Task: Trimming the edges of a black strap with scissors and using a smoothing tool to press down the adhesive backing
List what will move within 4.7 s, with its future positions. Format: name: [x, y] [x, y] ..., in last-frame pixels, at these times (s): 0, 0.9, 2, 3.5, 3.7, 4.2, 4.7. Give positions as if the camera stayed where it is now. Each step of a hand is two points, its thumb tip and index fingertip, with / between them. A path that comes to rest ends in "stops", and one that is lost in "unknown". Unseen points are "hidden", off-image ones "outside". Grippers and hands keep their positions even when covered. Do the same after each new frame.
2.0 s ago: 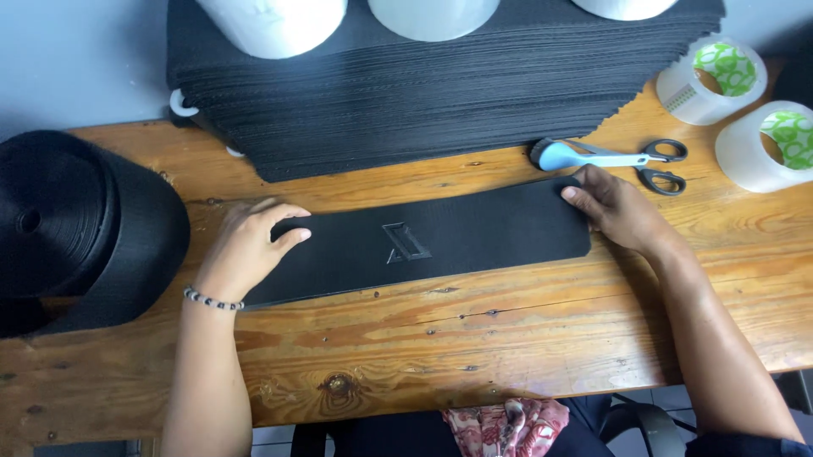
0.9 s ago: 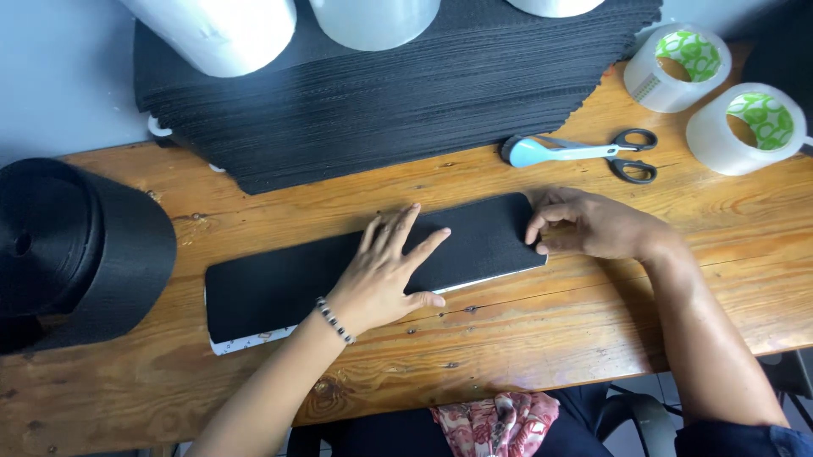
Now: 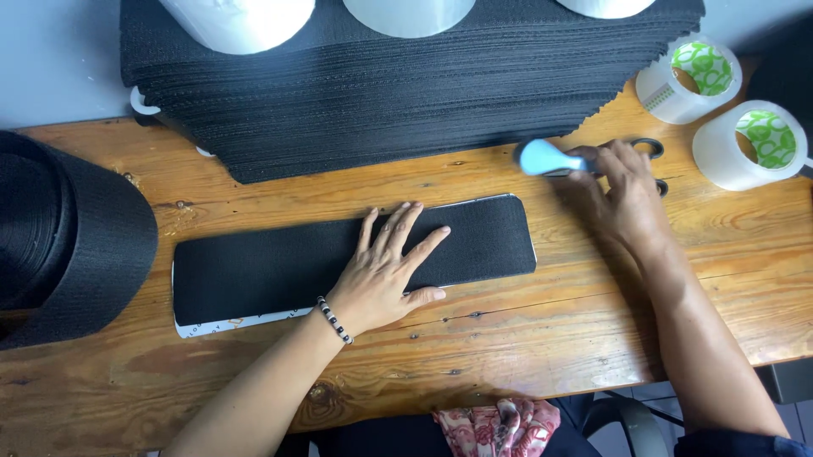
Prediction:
light blue brush: [567, 161] [525, 226] [555, 184] [555, 156] [556, 166] [565, 171] [529, 238]
right hand: [572, 175]/[572, 157] [522, 201]/[534, 199] [501, 268]/[503, 249] [571, 171]/[568, 153] [563, 174]/[567, 154] [568, 179]/[578, 163] [532, 248]/[526, 232]

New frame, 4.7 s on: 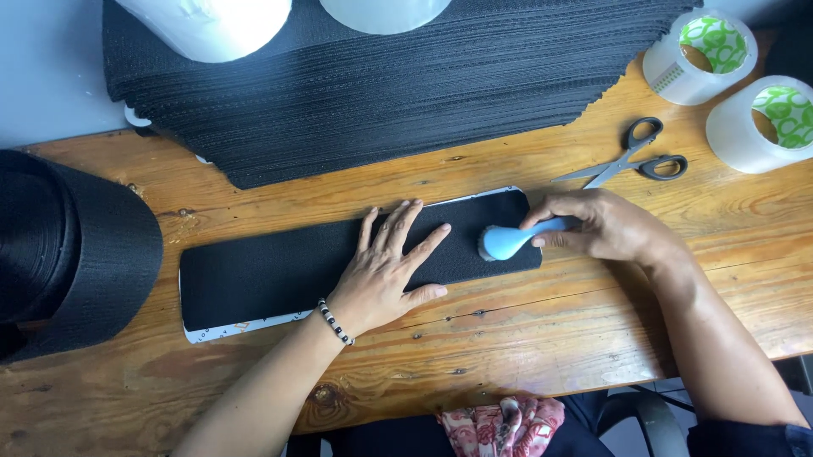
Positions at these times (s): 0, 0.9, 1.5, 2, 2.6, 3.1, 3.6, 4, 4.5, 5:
light blue brush: [531, 231] [559, 215] [554, 229] [560, 183] [539, 228] [533, 224] [532, 219] [529, 235] [541, 235] [576, 225]
right hand: [535, 242]/[528, 225] [568, 229]/[556, 212] [569, 234]/[549, 221] [599, 183]/[582, 169] [556, 197]/[538, 217] [555, 198]/[537, 207] [555, 194]/[537, 203] [552, 206]/[534, 215] [560, 203]/[547, 225] [596, 187]/[582, 213]

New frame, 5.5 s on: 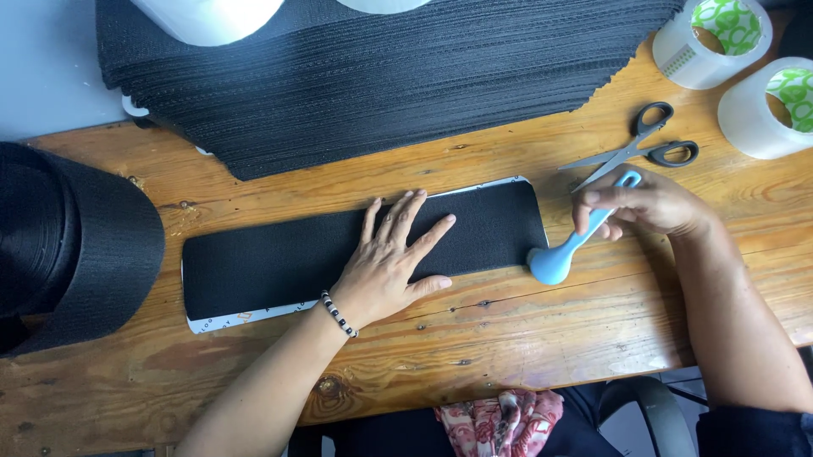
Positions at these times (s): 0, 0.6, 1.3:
light blue brush: [581, 234] [588, 208] [583, 176]
right hand: [590, 195]/[583, 225] [612, 165]/[593, 198] [609, 145]/[586, 175]

